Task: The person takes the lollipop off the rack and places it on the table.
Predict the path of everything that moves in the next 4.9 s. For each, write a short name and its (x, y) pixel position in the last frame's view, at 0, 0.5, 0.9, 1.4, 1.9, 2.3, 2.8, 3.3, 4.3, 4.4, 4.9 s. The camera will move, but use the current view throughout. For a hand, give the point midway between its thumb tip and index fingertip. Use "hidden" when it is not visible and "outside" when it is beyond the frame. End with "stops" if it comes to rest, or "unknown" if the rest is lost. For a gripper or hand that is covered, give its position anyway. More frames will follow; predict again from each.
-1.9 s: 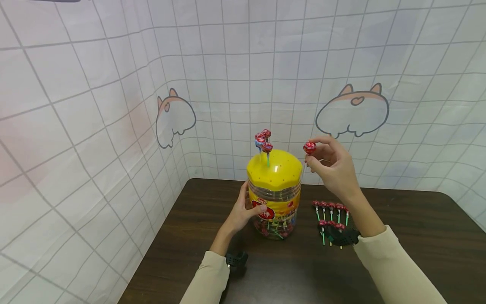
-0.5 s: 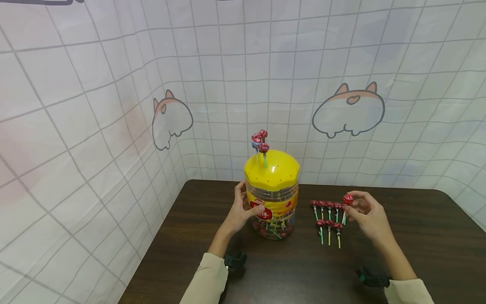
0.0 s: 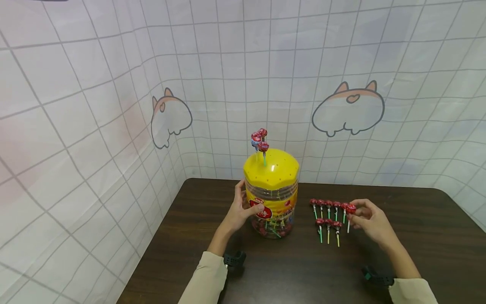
red lollipop with white stick: (350, 213) (347, 224) (347, 227) stops
right hand: (344, 207) (341, 217) (340, 221) (340, 222) (340, 223) (340, 223) (340, 223) (343, 207) (269, 151) (266, 150) (263, 147)

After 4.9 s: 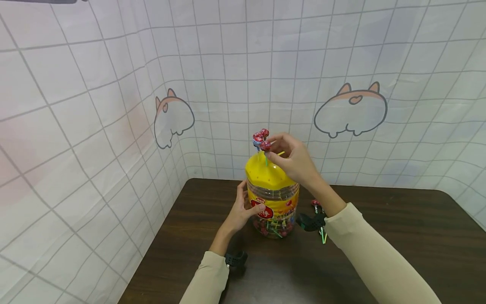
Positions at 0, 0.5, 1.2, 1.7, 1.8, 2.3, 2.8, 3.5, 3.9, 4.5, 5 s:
dark red lollipop with green stick: (266, 149) (281, 141) (327, 154) (341, 176) (344, 181) (353, 200) (356, 211) (355, 223) (354, 226) stops
right hand: (265, 148) (279, 138) (321, 152) (335, 173) (337, 177) (345, 195) (349, 205) (347, 218) (347, 221) (347, 225) (346, 225)

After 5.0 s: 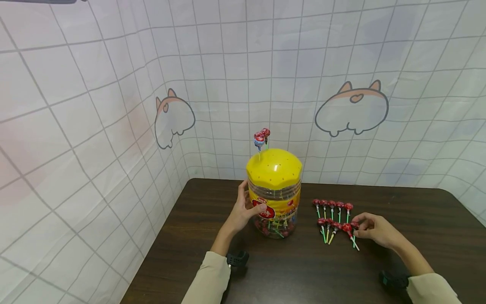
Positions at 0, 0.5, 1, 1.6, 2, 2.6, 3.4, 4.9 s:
blue lollipop with yellow stick: (259, 147) (259, 147) (259, 147) (259, 147) (258, 146) (262, 139) (298, 153) (357, 193)
right hand: (348, 224) (350, 211) (315, 168) (269, 148) (259, 145) (261, 138) (295, 150) (350, 188)

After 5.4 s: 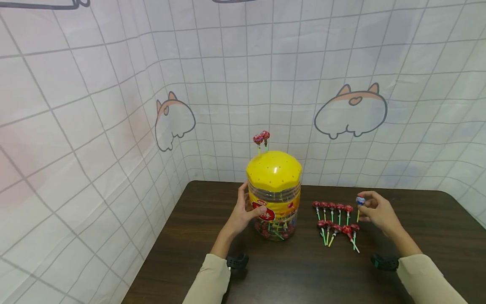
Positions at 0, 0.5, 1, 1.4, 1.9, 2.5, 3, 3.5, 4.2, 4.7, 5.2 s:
blue lollipop with yellow stick: (360, 205) (358, 210) (357, 213) stops
pink-red lollipop with green stick: (266, 139) (266, 139) (266, 139) (266, 139) (266, 139) (266, 139) (266, 139) (266, 138) (277, 127) (306, 151) (339, 182)
right hand: (352, 199) (352, 205) (351, 207) (350, 208) (354, 198) (310, 162) (275, 143) (265, 141) (274, 126) (302, 149) (332, 178)

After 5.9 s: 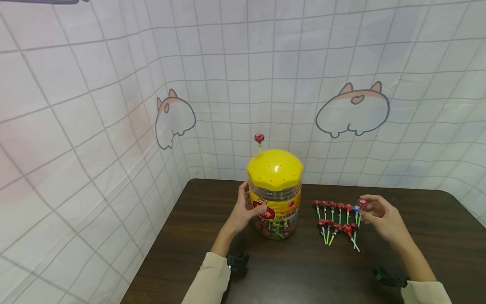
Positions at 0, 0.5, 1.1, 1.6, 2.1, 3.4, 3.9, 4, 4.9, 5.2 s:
pink-red lollipop with green stick: (362, 208) (366, 222) (363, 228) (359, 231) (358, 233) stops
right hand: (354, 203) (358, 216) (354, 224) (351, 226) (351, 228) (317, 171) (271, 144) (266, 142) (259, 133) (264, 134)

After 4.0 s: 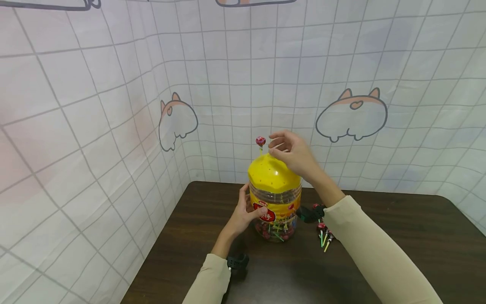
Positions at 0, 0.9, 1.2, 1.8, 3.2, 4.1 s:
red lollipop with yellow stick: (260, 145) (263, 138) (269, 140) (303, 154) (358, 207) (368, 226)
right hand: (267, 145) (261, 136) (266, 137) (299, 151) (350, 204) (361, 222)

